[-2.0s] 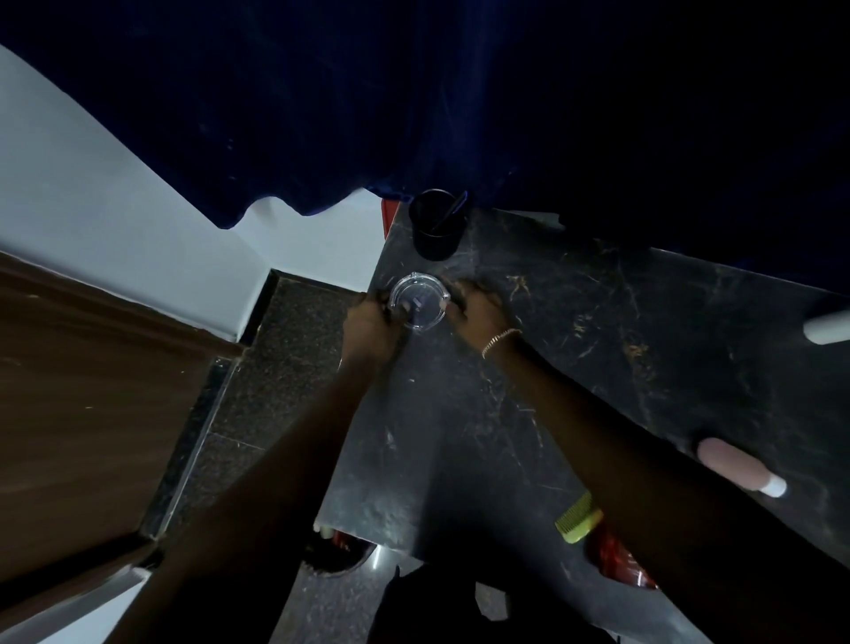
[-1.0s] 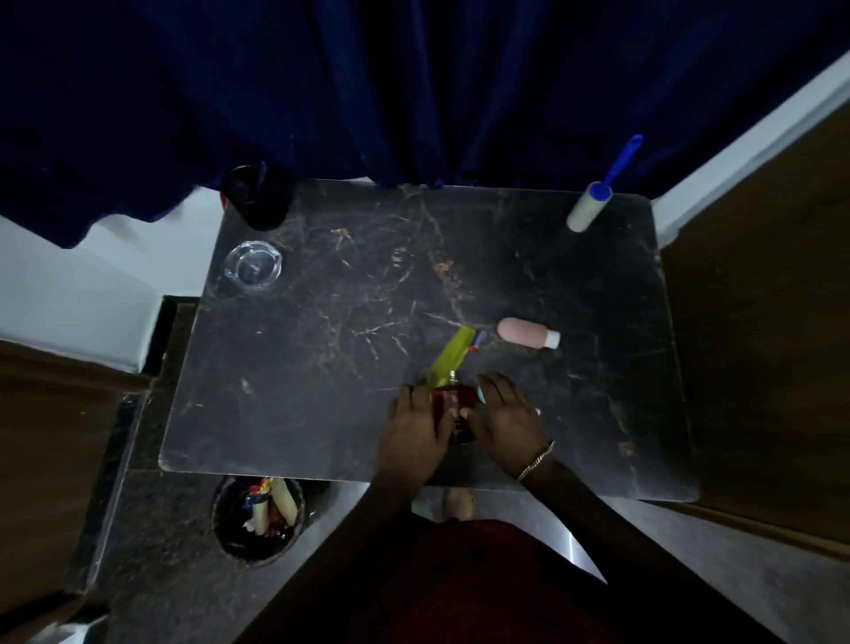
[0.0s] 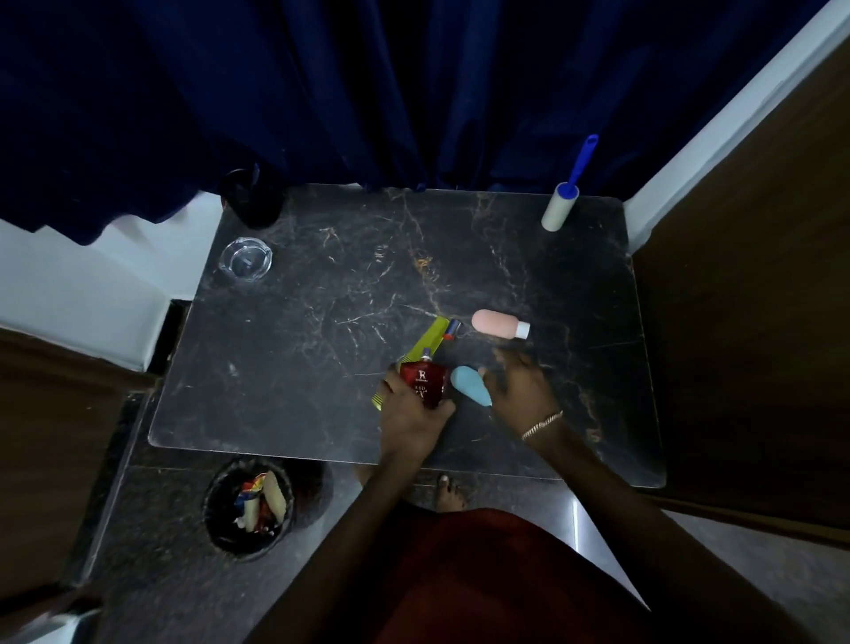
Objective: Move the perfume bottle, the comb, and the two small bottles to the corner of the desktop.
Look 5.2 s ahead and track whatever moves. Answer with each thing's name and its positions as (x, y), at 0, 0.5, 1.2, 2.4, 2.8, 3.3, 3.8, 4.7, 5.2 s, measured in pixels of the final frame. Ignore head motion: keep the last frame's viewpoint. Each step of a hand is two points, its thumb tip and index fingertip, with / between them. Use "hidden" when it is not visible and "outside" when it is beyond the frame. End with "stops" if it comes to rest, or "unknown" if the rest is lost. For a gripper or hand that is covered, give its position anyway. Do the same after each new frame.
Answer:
red perfume bottle: (424, 382) (393, 388) (375, 386) (436, 422) (418, 413) (350, 344) (306, 257) (305, 201) (307, 200)
silver and red perfume cap: (453, 329) (433, 321) (392, 304) (439, 356) (422, 348) (357, 296) (303, 228) (299, 182) (301, 179)
left hand: (453, 403)/(396, 367) (412, 393)/(396, 372) (338, 355)/(402, 373) (408, 383)/(477, 408) (389, 374)/(455, 400) (333, 319)/(353, 320) (297, 266)/(293, 253) (291, 217)/(290, 197) (296, 213)/(292, 197)
right hand: (485, 372)/(495, 353) (451, 319)/(464, 317) (385, 297)/(385, 289) (471, 326)/(441, 341) (429, 361)/(425, 335) (342, 340)/(351, 324) (296, 263)/(307, 243) (293, 210)/(300, 187) (296, 208)/(303, 186)

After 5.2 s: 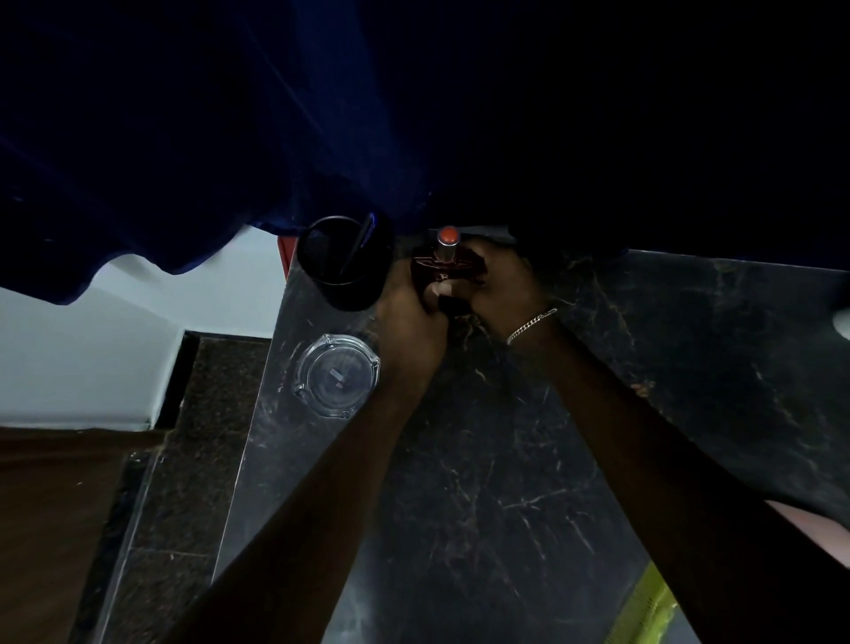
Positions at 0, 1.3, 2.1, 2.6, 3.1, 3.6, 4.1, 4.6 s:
small light blue bottle: hidden hidden outside outside (606, 539) (492, 435) (449, 377) (449, 365)
left hand: (428, 297)/(421, 266) outside/(644, 585) outside outside (624, 594)/(604, 567) (491, 471)/(488, 460) (437, 395)/(431, 371) (435, 387)/(428, 361)
right hand: (434, 291)/(442, 247) outside/(793, 586) outside outside (636, 614)/(640, 576) (492, 486)/(515, 460) (469, 395)/(471, 372) (474, 379)/(470, 334)

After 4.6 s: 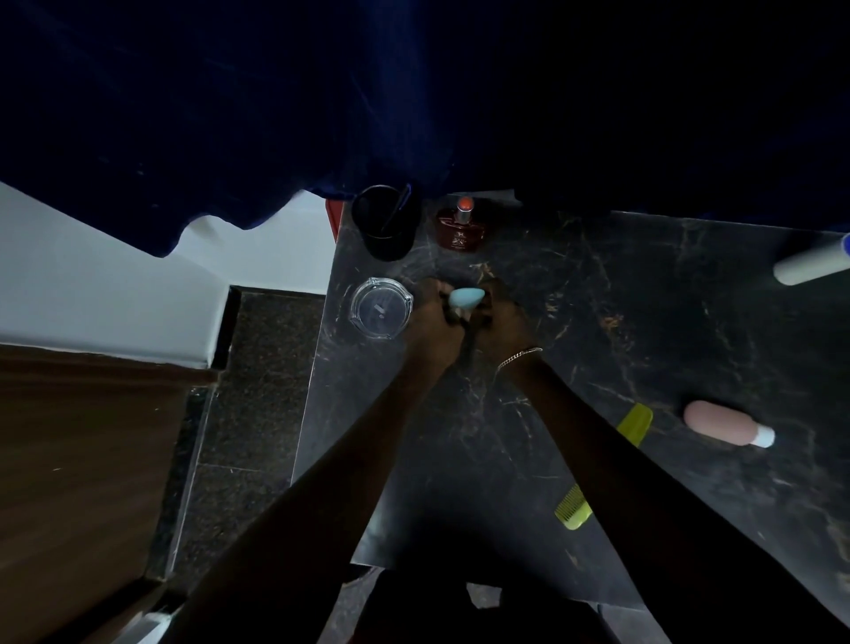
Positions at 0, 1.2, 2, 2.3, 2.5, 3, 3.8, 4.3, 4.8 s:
small pink bottle: (726, 424) (726, 424) (726, 424) (726, 424) (731, 426) (716, 416) (597, 378) (485, 337) (459, 342)
left hand: (455, 314)/(450, 296) (457, 312)/(448, 293) (571, 416)/(552, 370) (696, 452)/(679, 405) (748, 460)/(715, 417) (747, 433)/(722, 430) (599, 392)/(596, 386) (494, 342)/(484, 343) (474, 345)/(466, 346)
right hand: (483, 309)/(481, 277) (465, 314)/(474, 284) (579, 413)/(601, 370) (700, 440)/(720, 395) (755, 435)/(764, 399) (741, 439)/(741, 427) (603, 412)/(620, 402) (487, 357)/(495, 341) (456, 352)/(464, 335)

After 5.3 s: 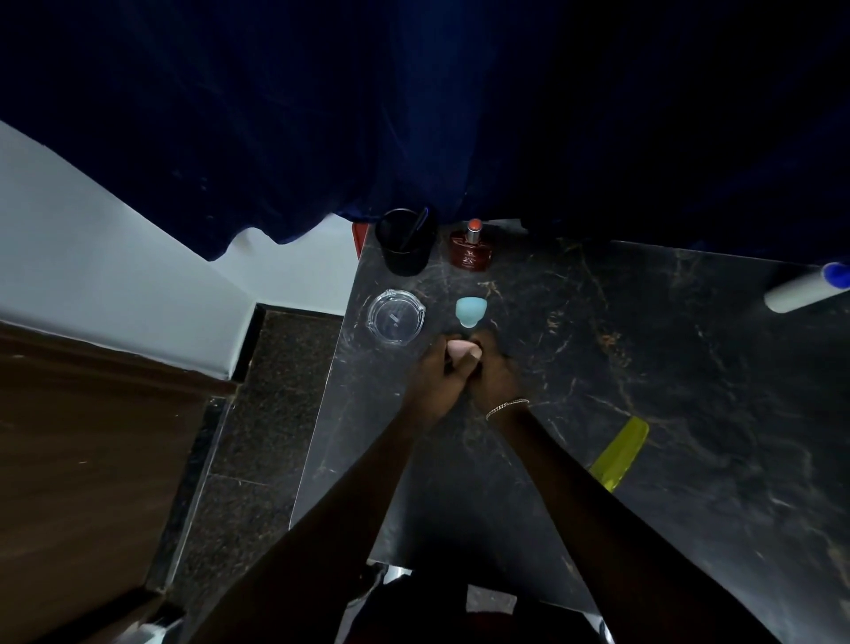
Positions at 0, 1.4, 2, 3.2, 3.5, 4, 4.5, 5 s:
yellow-green comb: (616, 458) (616, 458) (630, 454) (618, 475) (613, 460) (588, 433) (574, 355) (544, 322)
left hand: (477, 351)/(467, 344) (564, 466)/(551, 405) (629, 490)/(603, 437) (612, 456)/(620, 455) (614, 447)/(615, 444) (562, 432)/(568, 394) (568, 363)/(572, 371) (545, 337)/(534, 326)
right hand: (461, 357)/(467, 343) (581, 457)/(626, 412) (657, 479)/(662, 470) (621, 487)/(620, 466) (616, 459)/(605, 458) (596, 442)/(602, 403) (578, 361)/(574, 349) (546, 336)/(551, 324)

